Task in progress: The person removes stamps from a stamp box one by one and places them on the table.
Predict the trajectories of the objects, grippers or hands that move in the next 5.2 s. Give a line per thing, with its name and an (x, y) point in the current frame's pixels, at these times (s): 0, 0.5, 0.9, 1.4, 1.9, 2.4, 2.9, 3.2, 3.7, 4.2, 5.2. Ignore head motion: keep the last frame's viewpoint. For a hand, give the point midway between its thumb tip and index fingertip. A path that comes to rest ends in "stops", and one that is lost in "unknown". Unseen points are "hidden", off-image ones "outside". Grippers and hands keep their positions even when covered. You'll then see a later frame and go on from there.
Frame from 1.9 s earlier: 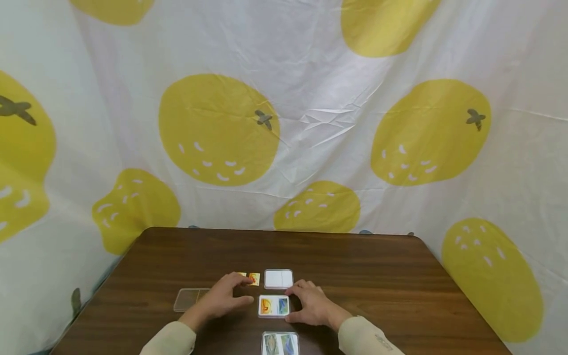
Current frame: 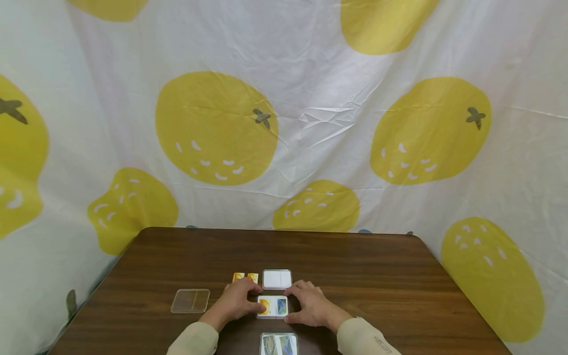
orange and yellow stamp: (265, 307) (265, 307) (265, 304) (265, 301) (266, 300) (264, 296) (256, 295) (249, 295) (236, 296) (234, 299) (232, 303)
left hand: (268, 294) (268, 295) (267, 294) (267, 293) (267, 289) (265, 286) (258, 285) (251, 284) (240, 286) (238, 288) (235, 288)

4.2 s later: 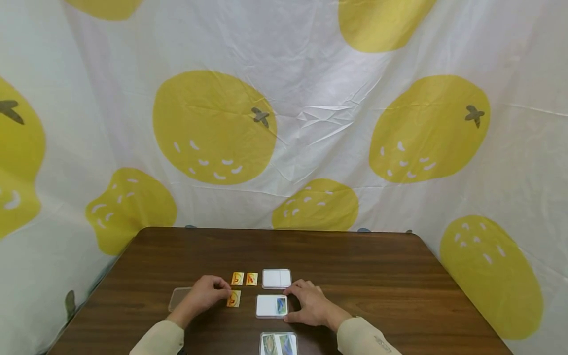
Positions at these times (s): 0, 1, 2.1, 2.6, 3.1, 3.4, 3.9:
left hand: (237, 287) (234, 288) (244, 284) (257, 285) (271, 288) (276, 289) (279, 291)

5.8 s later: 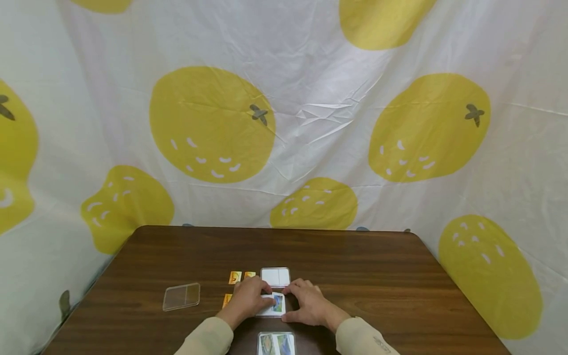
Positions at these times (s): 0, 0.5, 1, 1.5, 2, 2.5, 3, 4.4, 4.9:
blue landscape stamp: (278, 304) (279, 302) (279, 304) (278, 304) (276, 306) (274, 304) (267, 295) (236, 303) (242, 301)
left hand: (277, 293) (278, 292) (281, 293) (280, 291) (279, 291) (276, 287) (268, 282) (240, 288) (245, 287)

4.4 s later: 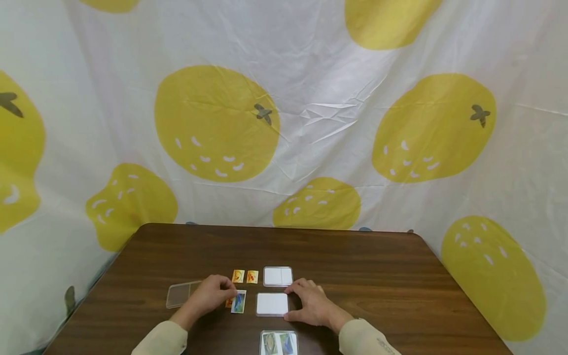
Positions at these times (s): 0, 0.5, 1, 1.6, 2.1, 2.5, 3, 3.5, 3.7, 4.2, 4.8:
left hand: (243, 286) (248, 285) (250, 284) (251, 285) (249, 280) (242, 277) (226, 278) (204, 276) (197, 277) (192, 283) (193, 288)

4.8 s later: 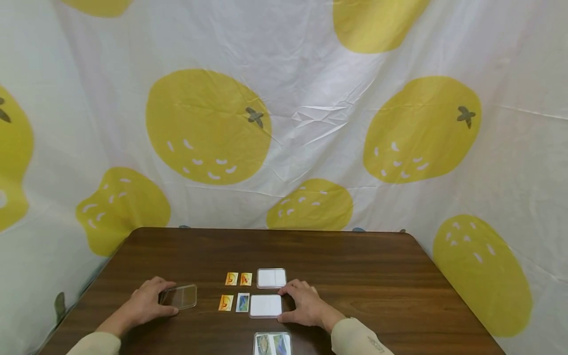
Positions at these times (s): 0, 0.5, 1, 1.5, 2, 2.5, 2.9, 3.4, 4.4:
clear plastic stamp box lid: (178, 298) (180, 297) (189, 291) (204, 286) (220, 284) (242, 286) (255, 288) (260, 289) (266, 302)
left hand: (187, 291) (188, 293) (197, 286) (212, 280) (227, 280) (246, 282) (257, 284) (256, 284) (262, 296)
right hand: (281, 299) (282, 299) (281, 299) (282, 299) (282, 295) (271, 283) (268, 283) (274, 283) (279, 297)

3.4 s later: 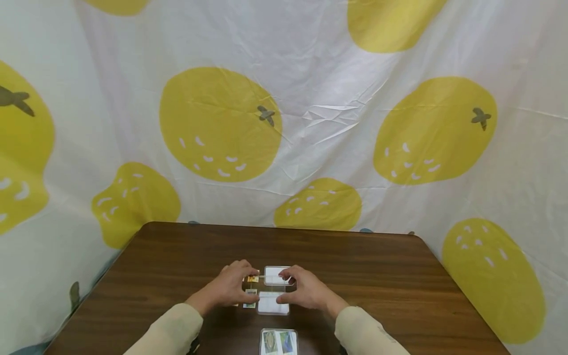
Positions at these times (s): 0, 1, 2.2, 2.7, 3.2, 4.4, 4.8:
clear plastic stamp box lid: (267, 286) (273, 300) stops
left hand: (264, 281) (269, 293) (270, 297) (270, 299) (269, 300) (265, 287) (267, 302)
right hand: (282, 281) (286, 295) (286, 296) (286, 296) (286, 296) (294, 297) (297, 309)

